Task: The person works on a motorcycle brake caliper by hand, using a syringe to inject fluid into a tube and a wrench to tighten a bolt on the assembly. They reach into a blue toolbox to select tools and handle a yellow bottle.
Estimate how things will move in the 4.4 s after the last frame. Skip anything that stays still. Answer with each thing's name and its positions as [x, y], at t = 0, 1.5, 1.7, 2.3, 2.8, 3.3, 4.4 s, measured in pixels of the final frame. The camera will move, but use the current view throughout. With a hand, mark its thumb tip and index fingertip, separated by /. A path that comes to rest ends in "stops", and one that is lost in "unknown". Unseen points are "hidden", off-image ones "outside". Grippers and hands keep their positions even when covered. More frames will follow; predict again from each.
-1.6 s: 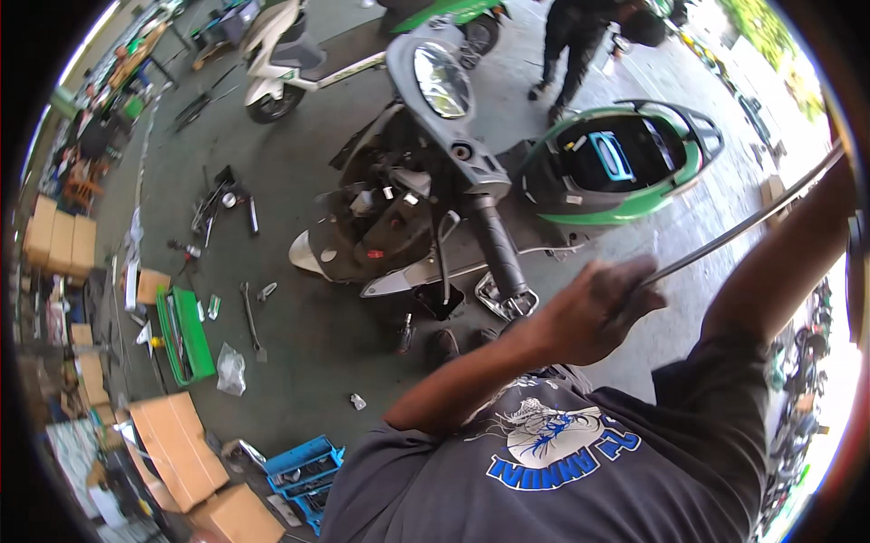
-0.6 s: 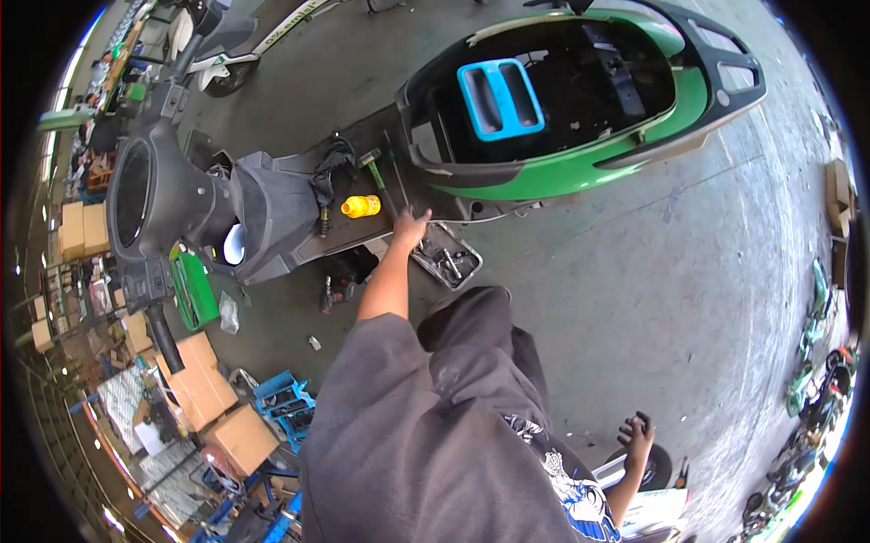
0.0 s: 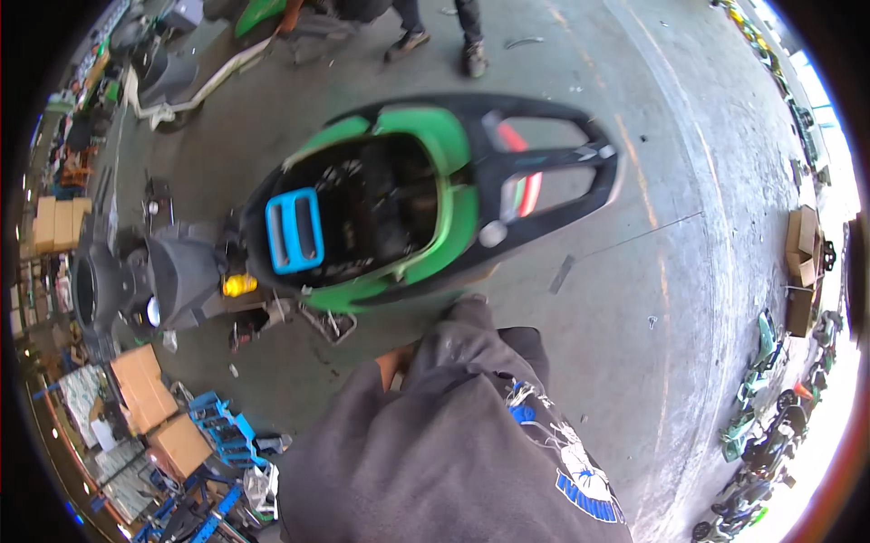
black brake caliper: hidden [430, 189] [430, 189] [430, 189] [440, 184] [476, 154] [466, 146]
small silver wrench: hidden [451, 136] [451, 136] [451, 155] [458, 161] [472, 130] [445, 136]
left hand: [428, 340]/[427, 349] [619, 108]/[610, 110] [659, 97]/[647, 96] [467, 178]/[451, 196] [443, 186]/[433, 201] [473, 173]/[459, 166] [447, 164]/[447, 159]
right hand: [536, 397]/[537, 389] [571, 31]/[567, 29] [596, 16]/[595, 16] [463, 150]/[464, 150] [464, 156]/[463, 156] [474, 125]/[472, 125] [464, 143]/[451, 142]

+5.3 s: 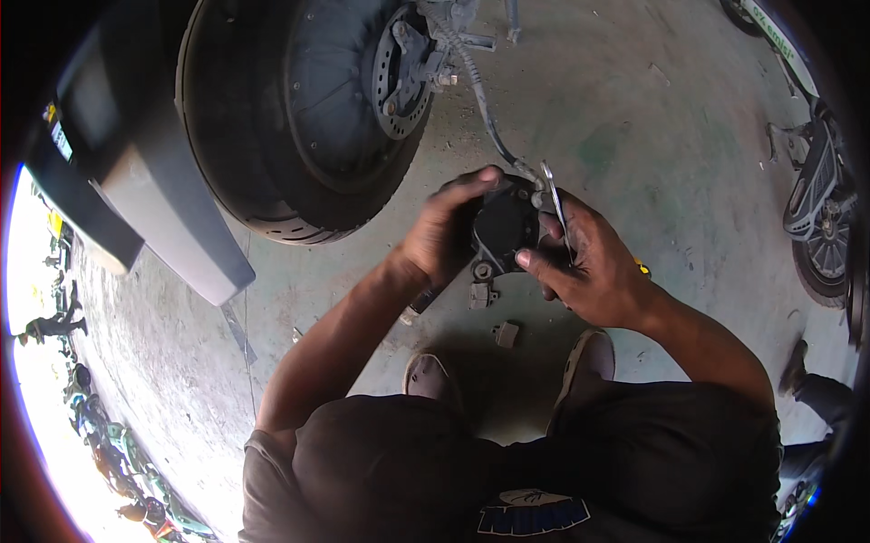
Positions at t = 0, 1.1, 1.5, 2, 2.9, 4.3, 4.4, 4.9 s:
black brake caliper: [506, 224] [519, 235] [508, 241] [509, 243] [503, 242] [553, 198] [581, 168] [609, 156]
small silver wrench: [557, 206] [591, 215] [584, 259] [575, 273] [553, 287] [612, 249] [630, 237] [643, 188]
left hand: [481, 168]/[509, 182] [515, 175]/[527, 187] [495, 173]/[531, 194] [504, 172]/[524, 191] [486, 176]/[539, 200] [509, 179]/[543, 190] [523, 154]/[555, 170] [522, 103]/[549, 125]
right hand: [523, 258]/[547, 238] [563, 260]/[578, 258] [561, 299]/[587, 297] [583, 284]/[593, 292] [549, 302]/[572, 278] [612, 284]/[640, 260] [625, 272]/[635, 249] [637, 226]/[643, 215]

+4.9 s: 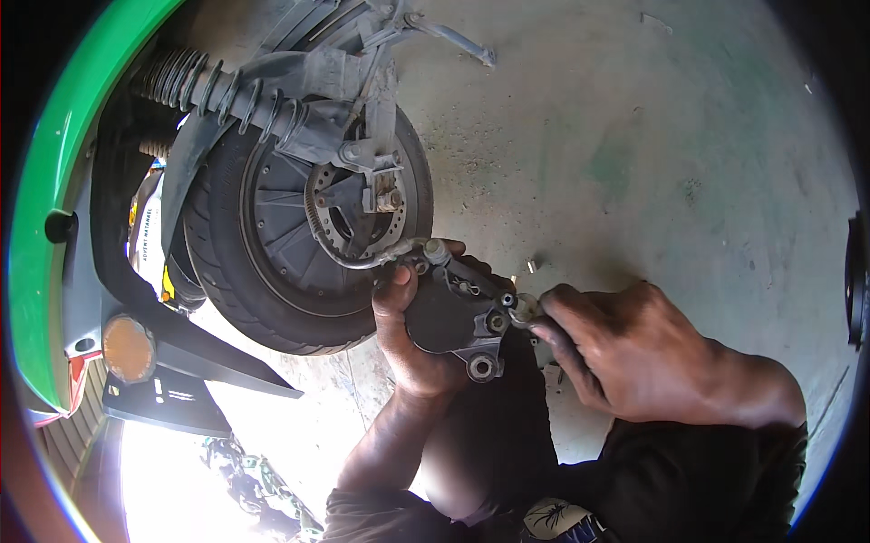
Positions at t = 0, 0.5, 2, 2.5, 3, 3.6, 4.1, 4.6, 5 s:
black brake caliper: [457, 312] [441, 344] [375, 386] [384, 381] [378, 391] [408, 395] [388, 399] [442, 376] [499, 344]
small silver wrench: [530, 314] [497, 348] [476, 358] [475, 366] [475, 375] [497, 383] [479, 395] [518, 354] [543, 335]
left hand: [388, 274]/[455, 245] [383, 308]/[417, 283] [440, 387]/[392, 316] [443, 384]/[393, 311] [429, 401]/[399, 319] [454, 406]/[430, 323] [439, 414]/[424, 329] [499, 374]/[453, 303] [530, 341]/[490, 272]
right hand: [551, 339]/[571, 317] [505, 360]/[516, 340] [495, 374]/[490, 368] [472, 377]/[458, 344] [490, 391]/[492, 359] [514, 395]/[517, 376] [492, 405]/[491, 381] [527, 383]/[538, 363] [550, 346]/[542, 323]

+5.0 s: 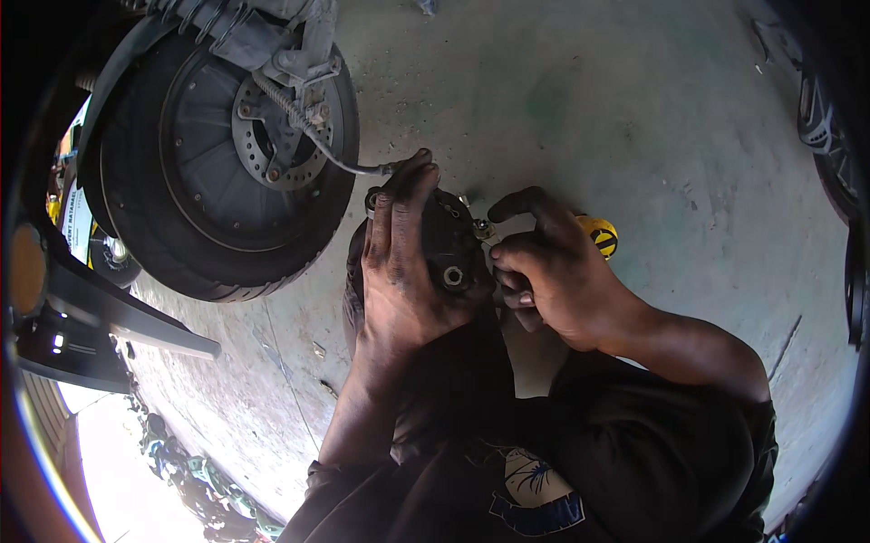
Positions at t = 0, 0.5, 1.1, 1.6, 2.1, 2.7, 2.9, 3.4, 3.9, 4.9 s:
black brake caliper: [446, 238] [452, 228] [442, 206] [401, 173] [382, 147] stops
small silver wrench: [491, 242] [493, 232] [511, 289] [518, 292] stops
black syringe with tube: hidden hidden hidden [414, 278] [414, 278] [455, 278] [482, 236] [459, 236] [499, 209] [616, 153]
left hand: [475, 254]/[429, 164] [485, 249]/[430, 158] [432, 165]/[435, 118] [418, 177]/[407, 143] [432, 306]/[403, 254] [455, 293]/[440, 261] [487, 254]/[484, 252] [463, 230]/[485, 240] [513, 219]/[528, 228] [372, 393]/[434, 369]
right hand: [500, 253]/[488, 231] [507, 232]/[496, 215] [500, 265]/[496, 219] [505, 306]/[495, 273] [564, 407]/[543, 402] [494, 354]/[487, 305] [488, 322]/[498, 273] [481, 307]/[476, 267] [526, 288]/[533, 248] [678, 225]/[716, 176]

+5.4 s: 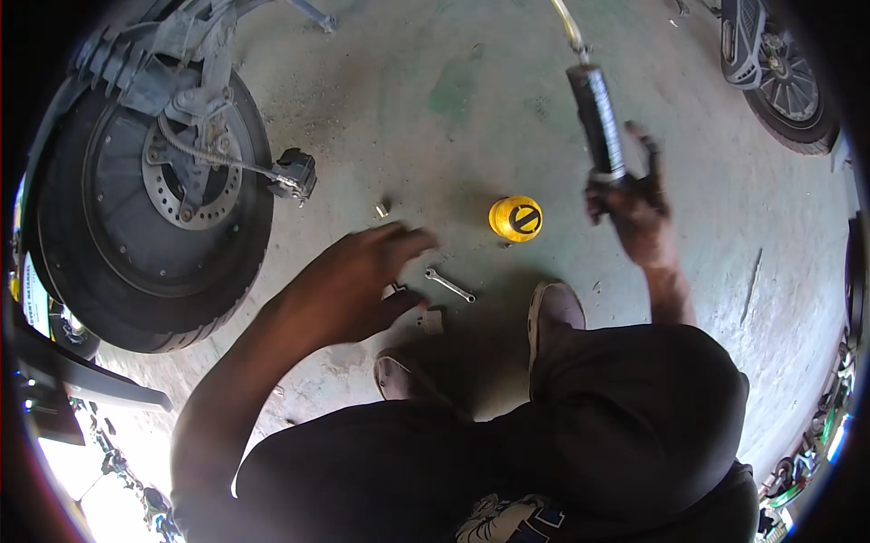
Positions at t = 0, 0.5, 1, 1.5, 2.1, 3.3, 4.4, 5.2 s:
black syringe with tube: [597, 119] [534, 140] [528, 150] [529, 151] [532, 152] [667, 239] [562, 227] [546, 229]
yellow and black bottle cap: [525, 219] [522, 210] hidden hidden hidden [449, 204] [449, 204] hidden
left hand: [420, 301]/[435, 246] [510, 255]/[530, 238] [526, 245]/[533, 224] [525, 237]/[535, 212] [530, 243]/[533, 210] [462, 168]/[467, 136] [548, 257]/[555, 196] [546, 241]/[555, 201]
right hand: [614, 197]/[624, 128] [552, 222]/[541, 199] [536, 241]/[534, 197] [532, 242]/[531, 205] [532, 246]/[539, 200] [706, 290]/[741, 278] [676, 246]/[617, 221] [587, 244]/[587, 206]

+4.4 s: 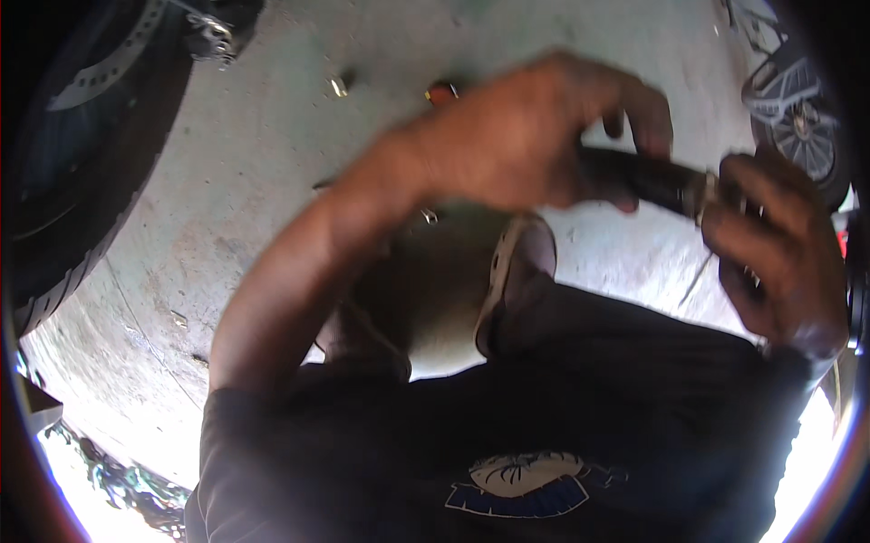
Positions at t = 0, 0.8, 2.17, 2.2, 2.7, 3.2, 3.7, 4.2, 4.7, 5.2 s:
black syringe with tube: [646, 181] [625, 174] [624, 170] [625, 169] [617, 170] [611, 169] [615, 168] [619, 163] stops
left hand: [620, 210]/[653, 142] [626, 190]/[644, 145] [615, 199]/[637, 146] [618, 195]/[637, 141] [618, 201]/[630, 141] [587, 205]/[620, 122] [595, 203]/[627, 132] [600, 199]/[626, 127] [592, 201]/[617, 146] [612, 176]/[643, 128]
right hand: [740, 253]/[717, 208] [694, 223]/[706, 180] [686, 212]/[720, 168] [686, 213]/[720, 169] [688, 214]/[724, 168] [692, 207]/[727, 157] [704, 195]/[736, 133] [718, 188]/[750, 111] [743, 180]/[777, 100] [699, 198]/[742, 152]

